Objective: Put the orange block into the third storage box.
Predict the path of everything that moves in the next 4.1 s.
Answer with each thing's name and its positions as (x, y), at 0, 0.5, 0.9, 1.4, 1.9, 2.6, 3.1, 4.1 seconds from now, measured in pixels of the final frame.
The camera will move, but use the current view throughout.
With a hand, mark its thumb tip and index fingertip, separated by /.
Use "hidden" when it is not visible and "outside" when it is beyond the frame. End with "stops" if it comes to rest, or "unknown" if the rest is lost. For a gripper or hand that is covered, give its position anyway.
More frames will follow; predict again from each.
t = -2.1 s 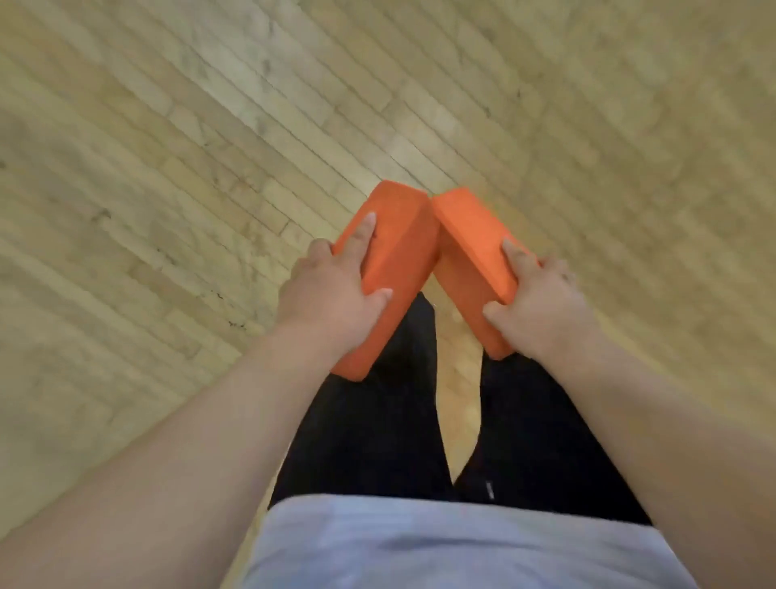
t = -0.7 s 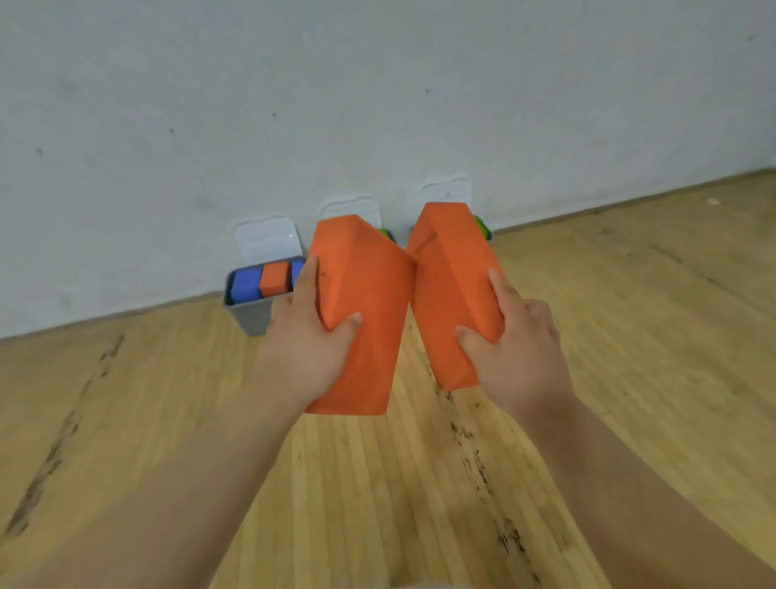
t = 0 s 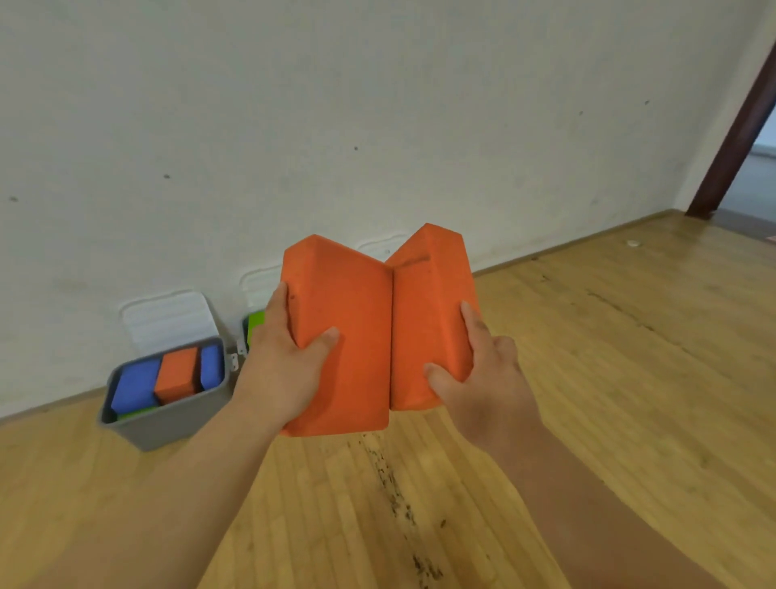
orange foam block: (339, 335) (359, 210) (336, 179) (356, 206) (367, 265) (378, 283) (366, 293) (366, 293)
orange foam block with dark crease: (432, 316) (405, 227) (383, 215) (399, 234) (394, 278) (399, 296) stops
left hand: (335, 323)/(281, 276) (349, 234)/(316, 216) (339, 211)/(320, 195) (351, 223)/(330, 217) (364, 273)/(348, 270) (382, 296)/(371, 287) (387, 298)/(377, 290) (373, 275)/(357, 274)
right hand: (429, 360)/(475, 296) (407, 249)/(426, 213) (384, 224)/(402, 200) (404, 234)/(410, 220) (403, 276)/(405, 267) (395, 294)/(395, 282) (392, 283)/(394, 272) (386, 255)/(380, 249)

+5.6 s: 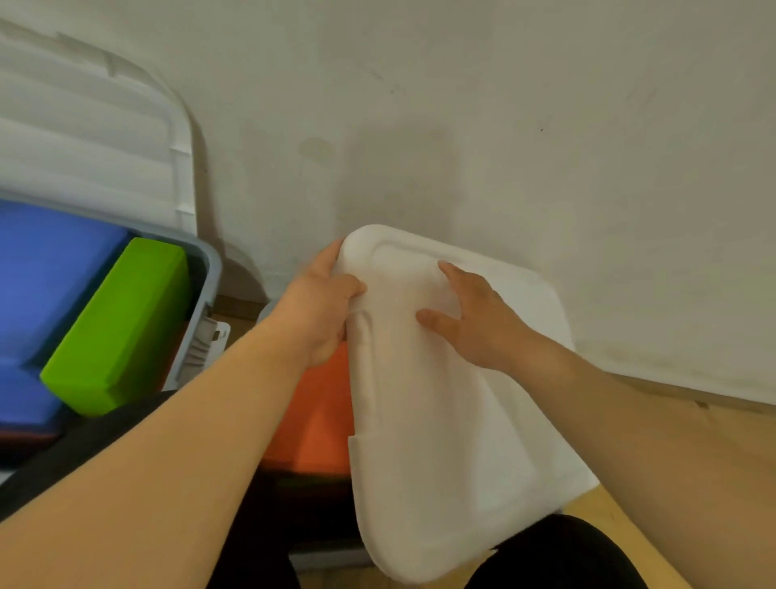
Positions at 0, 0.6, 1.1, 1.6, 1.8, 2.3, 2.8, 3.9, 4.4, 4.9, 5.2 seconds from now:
white plastic box lid: (455, 401) (429, 412) (437, 416) (447, 409) (447, 404) (436, 386) (435, 363) (393, 304) stops
green foam block: (513, 405) (513, 405) (513, 405) (513, 405) (513, 405) (513, 405) (513, 405) (513, 405) (513, 405) (507, 404) (524, 357)
left hand: (357, 287)/(361, 241) (312, 378)/(273, 311) (307, 368)/(273, 307) (320, 354)/(305, 304) (329, 357)/(317, 302) (294, 323)/(290, 295) (311, 319)/(297, 286) (369, 354)/(339, 273) (381, 408)/(388, 343) (423, 456)/(425, 385) (471, 391)/(439, 318)
right hand: (420, 310)/(443, 263) (348, 383)/(361, 339) (350, 381)/(367, 337) (374, 384)/(389, 338) (381, 378)/(397, 332) (391, 416)/(393, 348) (405, 433)/(405, 354) (408, 402)/(457, 357) (444, 389)/(476, 358) (514, 421)/(552, 369) (526, 394)/(585, 346)

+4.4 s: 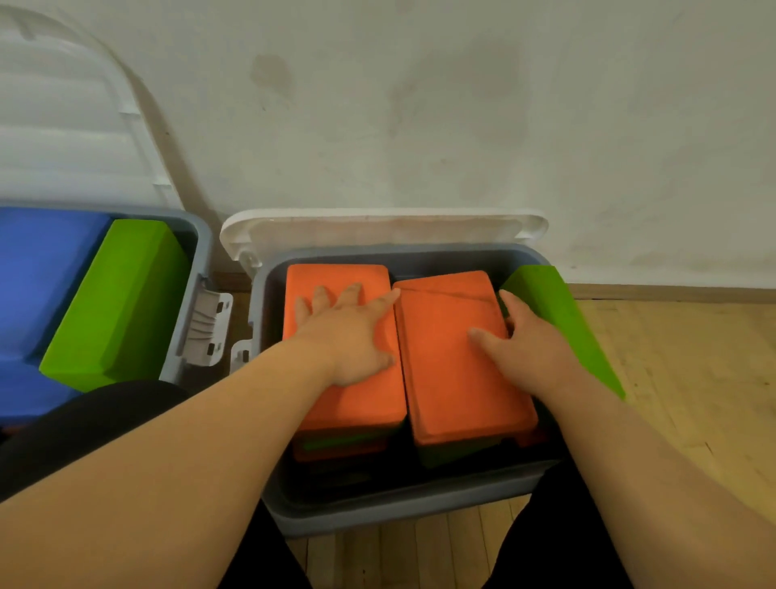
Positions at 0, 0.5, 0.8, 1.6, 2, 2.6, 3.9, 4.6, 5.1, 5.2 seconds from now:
green foam block: (564, 325) (552, 330) (559, 263) (456, 275) (466, 279) (454, 280) (384, 318) (382, 324) (389, 338) (393, 333)
orange foam block: (531, 436) (531, 436) (531, 436) (531, 436) (531, 436) (531, 436) (548, 324) (543, 399) (546, 389) (546, 389)
left hand: (398, 354)/(397, 282) (453, 401)/(449, 323) (494, 318)/(448, 240) (402, 285)/(397, 229) (464, 318)/(437, 212) (478, 316)/(436, 212) (491, 324)/(465, 260) (490, 327)/(465, 262) (455, 319)/(428, 260) (464, 314)/(445, 252)
right hand: (471, 325)/(507, 284) (563, 350)/(607, 280) (568, 310)/(644, 234) (478, 341)/(526, 273) (499, 297)/(545, 245) (516, 272)/(541, 236) (580, 314)/(597, 291) (524, 339)/(528, 323) (469, 318)/(466, 284) (478, 315)/(478, 276)

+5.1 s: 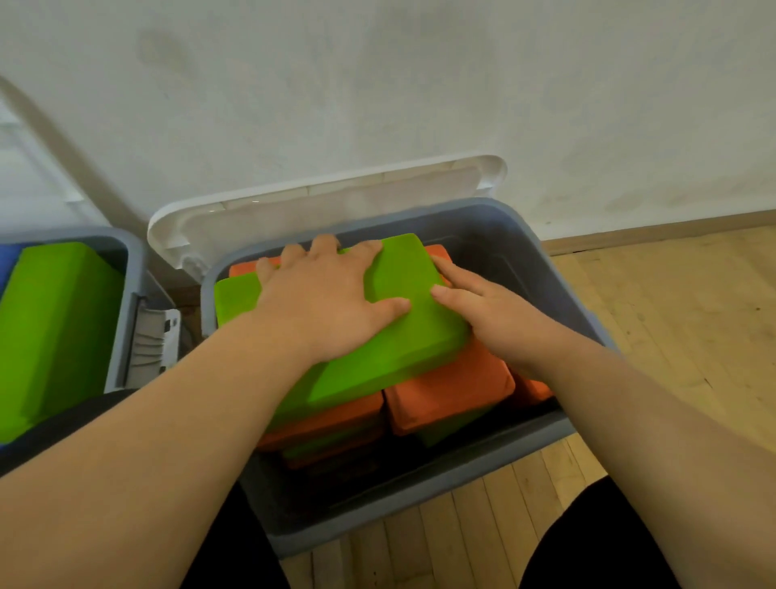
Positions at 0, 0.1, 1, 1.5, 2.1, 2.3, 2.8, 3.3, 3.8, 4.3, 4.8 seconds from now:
orange foam block with dark crease: (451, 383) (451, 383) (451, 383) (451, 383) (451, 383) (451, 383) (451, 383) (451, 383) (451, 383) (362, 272) (231, 313)
green foam block: (346, 330) (348, 324) (523, 242) (506, 229) (468, 236) (473, 240) (476, 242) (476, 254) (467, 259) stops
left hand: (413, 298)/(379, 237) (421, 290)/(393, 224) (439, 375)/(417, 292) (423, 371)/(415, 289) (413, 365)/(391, 274) (415, 362)/(395, 273) (414, 365)/(392, 275) (417, 361)/(395, 272) (412, 358)/(386, 274) (345, 330)/(300, 239) (313, 343)/(277, 261)
right hand: (432, 293)/(426, 257) (441, 288)/(437, 246) (531, 245)/(562, 188) (502, 242)/(519, 192) (471, 239)/(475, 208) (485, 242)/(483, 219) (484, 207)/(483, 191) (472, 265)/(474, 246) (454, 257)/(464, 240) (397, 179)/(438, 92) (412, 301)/(439, 284)

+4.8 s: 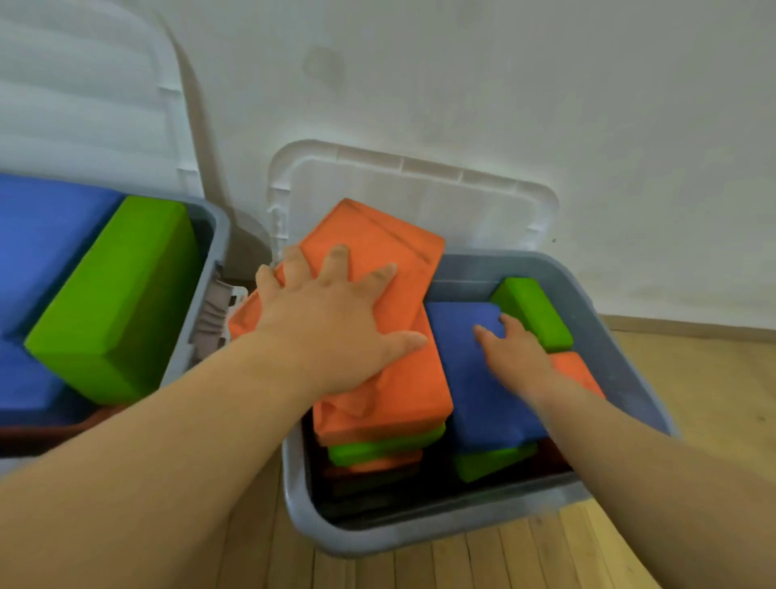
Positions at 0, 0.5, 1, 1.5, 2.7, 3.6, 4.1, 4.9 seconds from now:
orange foam block with dark crease: (349, 289) (358, 293) (381, 307) (405, 331) stops
blue foam block: (479, 374) (517, 373) hidden (446, 183) (499, 181) (539, 133) (505, 106) (523, 78)
green foam block: (493, 461) (493, 461) (493, 461) (493, 461) (633, 310) (642, 301) (605, 266) (608, 273)
left hand: (425, 333)/(391, 255) (430, 327)/(399, 255) (459, 245)/(404, 176) (453, 257)/(393, 188) (455, 261)/(408, 193) (453, 281)/(446, 211) (473, 277)/(451, 232) (481, 254)/(472, 233)
right hand: (476, 330)/(497, 321) (495, 331)/(509, 300) (610, 185)/(662, 117) (474, 285)/(467, 263) (587, 322)/(634, 258) (607, 307)/(641, 255) (586, 266)/(613, 222) (586, 277)/(621, 240)

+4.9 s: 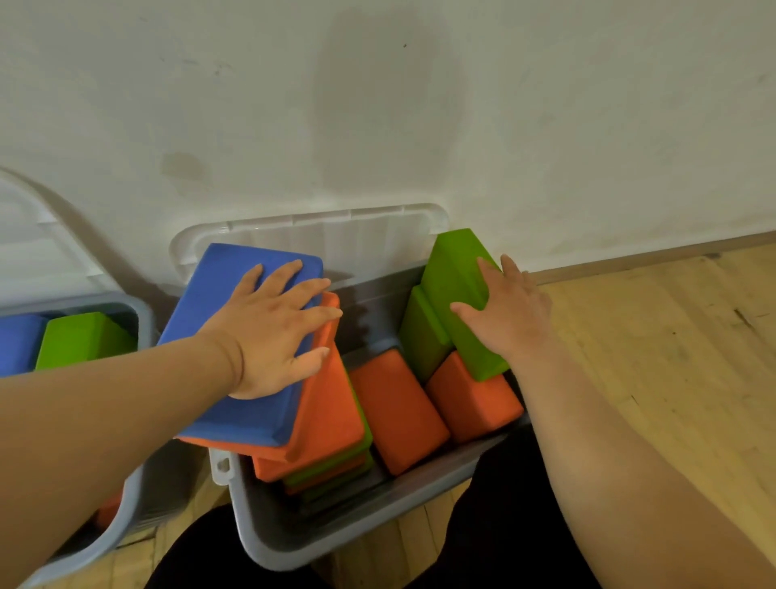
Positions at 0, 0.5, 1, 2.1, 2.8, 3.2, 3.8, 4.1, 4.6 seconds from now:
green foam block: (466, 301) (466, 298) (466, 298) (466, 298) (466, 298) (466, 298) (440, 288) (379, 336) (372, 350)
orange foam block: (398, 410) (397, 406) (390, 410) (385, 398) (391, 393) (372, 427) stops
left hand: (330, 348)/(342, 303) (323, 345)/(338, 301) (319, 341)/(336, 300) (319, 344)/(336, 298) (311, 345)/(323, 303) (318, 345)/(328, 304) (324, 344)/(332, 305) (318, 345)/(327, 305) (308, 342)/(323, 296)
right hand: (453, 304)/(483, 259) (396, 404)/(415, 377) (396, 424)/(422, 394) (391, 377)/(407, 354) (400, 382)/(408, 351) (414, 347)/(419, 309) (443, 313)/(463, 262) (388, 367)/(392, 325) (375, 346)/(392, 304)

